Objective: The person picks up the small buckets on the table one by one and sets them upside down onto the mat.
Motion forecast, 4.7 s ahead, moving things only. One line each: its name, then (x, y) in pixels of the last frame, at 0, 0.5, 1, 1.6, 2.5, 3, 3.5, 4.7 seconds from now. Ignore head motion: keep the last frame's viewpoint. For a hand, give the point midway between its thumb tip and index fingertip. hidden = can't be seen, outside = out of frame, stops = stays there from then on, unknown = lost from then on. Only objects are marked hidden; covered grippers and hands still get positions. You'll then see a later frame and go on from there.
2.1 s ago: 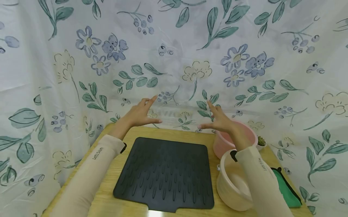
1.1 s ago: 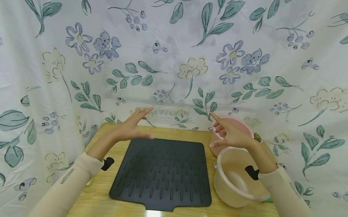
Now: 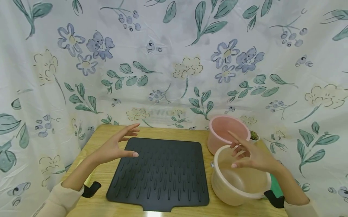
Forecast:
cream plastic bucket: (239, 175) (239, 175) (239, 175) (239, 175) (239, 175) (239, 175) (241, 171) (220, 172)
left hand: (134, 139) (127, 146) (121, 155) (117, 164) (120, 168) (123, 170) (126, 168) (136, 171)
right hand: (227, 147) (240, 153) (259, 158) (272, 165) (263, 168) (262, 169) (264, 171) (247, 178)

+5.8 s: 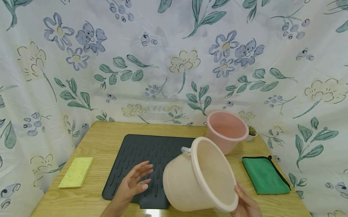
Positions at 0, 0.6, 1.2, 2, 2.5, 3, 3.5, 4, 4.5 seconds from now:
cream plastic bucket: (200, 175) (193, 175) (189, 175) (181, 169) (176, 167) (174, 165) (169, 166) (161, 164) (145, 162)
left hand: (143, 172) (152, 170) (153, 167) (143, 158) unknown
right hand: (228, 180) (222, 179) (219, 179) (212, 175) (206, 172) (205, 172) (199, 168) (200, 164) (205, 162)

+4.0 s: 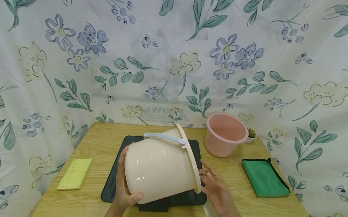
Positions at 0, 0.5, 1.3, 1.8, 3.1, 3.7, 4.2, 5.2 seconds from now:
cream plastic bucket: (162, 166) (145, 164) (122, 157) (115, 159) (125, 160) (129, 159) (130, 159) (132, 157)
left hand: (132, 165) (117, 167) (104, 165) (101, 169) (118, 156) (130, 148) (137, 145) (142, 143)
right hand: (200, 166) (205, 164) (215, 161) (219, 161) (228, 158) (231, 157) (233, 157) (238, 148)

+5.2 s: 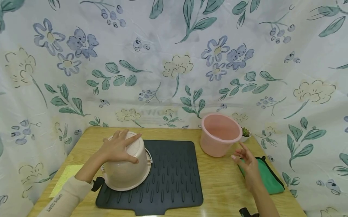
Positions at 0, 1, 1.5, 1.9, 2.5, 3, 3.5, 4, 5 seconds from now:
pink plastic bucket: (220, 135) (220, 135) (220, 135) (220, 135) (220, 135) (220, 135) (220, 135) (222, 131) (212, 135)
left hand: (136, 146) (128, 153) (122, 174) (124, 183) (121, 192) (121, 196) (122, 195) (125, 191) (136, 184)
right hand: (233, 148) (240, 137) (240, 135) (242, 136) (242, 130) (237, 128) (235, 130) (239, 132) (233, 140)

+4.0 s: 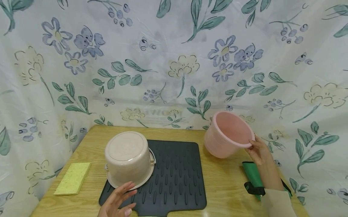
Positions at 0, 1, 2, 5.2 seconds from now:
pink plastic bucket: (228, 135) (217, 139) (205, 146) (184, 161)
left hand: (127, 192) (137, 186) (154, 157) (150, 168)
right hand: (246, 136) (239, 145) (232, 154) (212, 159)

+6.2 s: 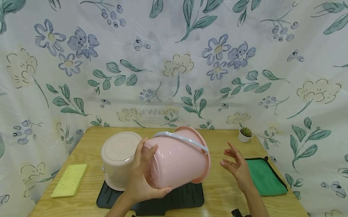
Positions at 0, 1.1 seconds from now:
left hand: (161, 167) (178, 159)

